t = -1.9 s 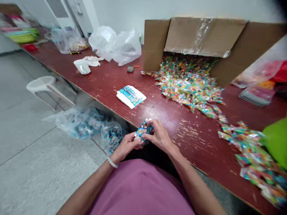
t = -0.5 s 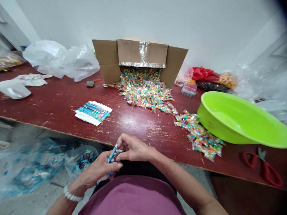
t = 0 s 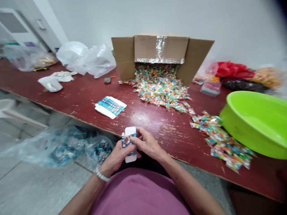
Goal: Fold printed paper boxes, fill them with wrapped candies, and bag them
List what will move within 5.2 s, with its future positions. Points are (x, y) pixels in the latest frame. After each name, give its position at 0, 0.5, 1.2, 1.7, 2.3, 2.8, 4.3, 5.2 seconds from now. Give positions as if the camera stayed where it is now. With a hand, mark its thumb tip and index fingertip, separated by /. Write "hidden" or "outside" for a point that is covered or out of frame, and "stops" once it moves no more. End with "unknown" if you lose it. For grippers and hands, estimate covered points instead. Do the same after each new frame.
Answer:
blue printed paper box: (130, 144) (123, 143) (129, 148) (125, 152) (125, 151) (128, 145) (126, 150) (130, 148)
clear packet of colorful candies: hidden hidden hidden hidden hidden hidden (161, 116) (156, 125)
left hand: (138, 145)/(138, 145) (136, 144)/(134, 143) (127, 141)/(126, 136) (125, 140)/(129, 137) (124, 137)/(132, 138) (131, 137)/(131, 135) (131, 147)/(125, 141) (131, 148)/(131, 140)
right hand: (130, 139)/(128, 134) (128, 138)/(125, 139) (130, 135)/(130, 136) (130, 138)/(130, 139) (127, 138)/(129, 140) (140, 128)/(139, 126) (161, 119)/(159, 114) (161, 123)/(163, 126)

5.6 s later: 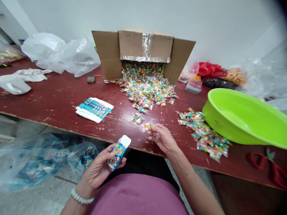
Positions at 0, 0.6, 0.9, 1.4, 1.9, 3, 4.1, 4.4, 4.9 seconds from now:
blue printed paper box: (117, 153) (127, 154) (122, 158) (118, 162) (114, 160) (94, 169) hidden hidden hidden
blue printed paper box: hidden hidden (94, 110) (94, 110) (94, 110) (94, 110) (107, 122) (116, 141) (108, 149)
clear packet of colorful candies: (146, 127) (134, 146) hidden hidden hidden hidden hidden hidden hidden
left hand: (118, 153)/(118, 145) (131, 160)/(131, 150) (127, 155)/(129, 147) (118, 146)/(124, 148) (109, 142)/(123, 150) (90, 149)/(104, 149) (109, 131)/(99, 124) (114, 146)/(118, 145) (124, 156)/(122, 154)
right hand: (151, 125)/(153, 127) (135, 143)/(134, 145) (129, 146)/(125, 147) (121, 148)/(120, 148) (115, 148)/(116, 149) (97, 178)/(89, 157) (117, 131)/(123, 123) (117, 134)/(118, 131) (107, 150)/(106, 142)

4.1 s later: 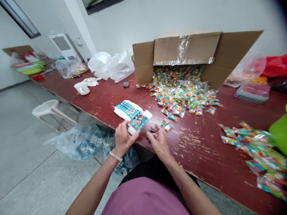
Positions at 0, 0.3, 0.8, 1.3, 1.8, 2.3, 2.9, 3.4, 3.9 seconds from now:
blue printed paper box: (139, 122) (147, 143) (141, 149) (144, 147) (144, 156) (141, 159) (142, 158) (143, 147) (144, 142)
clear packet of colorful candies: (167, 127) (167, 127) (167, 127) (167, 127) (167, 127) (167, 127) (167, 127) (169, 126) (157, 140)
left hand: (139, 131)/(131, 123) (144, 147)/(147, 147) (153, 161)/(151, 158) (147, 149)/(140, 137) (145, 149)/(145, 144) (141, 141)/(150, 144) (140, 139)/(152, 147) (147, 142)/(143, 135) (143, 139)/(138, 136)
right hand: (147, 133)/(152, 126) (148, 137)/(148, 133) (140, 150)/(138, 142) (146, 142)/(146, 132) (148, 142)/(149, 141) (146, 146)/(145, 148) (146, 149)/(143, 151) (168, 127)/(171, 126) (161, 137)/(165, 135)

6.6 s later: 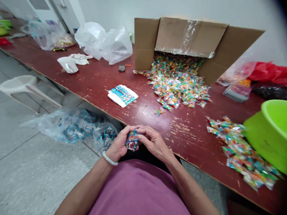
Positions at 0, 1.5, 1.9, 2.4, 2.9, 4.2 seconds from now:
blue printed paper box: (123, 95) (125, 93) (143, 136) (143, 136) (146, 133) (141, 140)
left hand: (137, 127)/(142, 127) (130, 100)/(125, 96) (147, 148)/(149, 143) (151, 146)/(148, 147) (147, 136)/(138, 121) (140, 125)/(147, 141)
right hand: (138, 136)/(134, 133) (147, 129)/(146, 127) (149, 126)/(147, 126) (143, 135)/(140, 129) (149, 128)/(153, 120) (145, 126)/(145, 130)

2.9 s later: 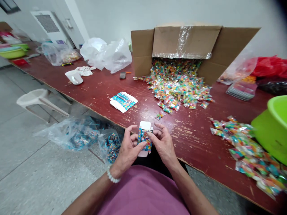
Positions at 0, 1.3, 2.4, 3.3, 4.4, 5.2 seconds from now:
blue printed paper box: (144, 139) (140, 146) (135, 131) (147, 144) (142, 144) (139, 144)
left hand: (147, 141)/(138, 127) (140, 131)/(148, 146) (137, 126)/(132, 119) (151, 148)/(152, 138) (140, 128)/(151, 131) (141, 127)/(149, 137)
right hand: (148, 133)/(153, 124) (145, 132)/(145, 136) (157, 119)/(159, 114) (150, 129)/(148, 131) (145, 136)/(146, 137) (143, 136)/(142, 136)

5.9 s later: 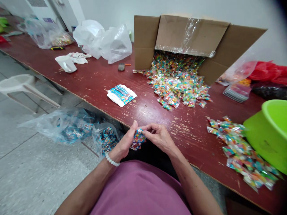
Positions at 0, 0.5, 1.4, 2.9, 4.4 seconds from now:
blue printed paper box: (138, 139) (131, 140) hidden hidden hidden
blue printed paper box: (122, 94) (122, 94) (122, 95) (141, 115) (138, 125)
blue printed paper box: hidden hidden hidden (145, 116) (161, 119)
left hand: (137, 121)/(149, 131) (135, 125)/(140, 127) (127, 103)/(121, 98) (138, 115)/(133, 117) (142, 128)/(144, 131)
right hand: (141, 132)/(139, 132) (135, 141)/(131, 131) (146, 128)/(145, 125) (149, 116)/(152, 112) (147, 121)/(145, 117)

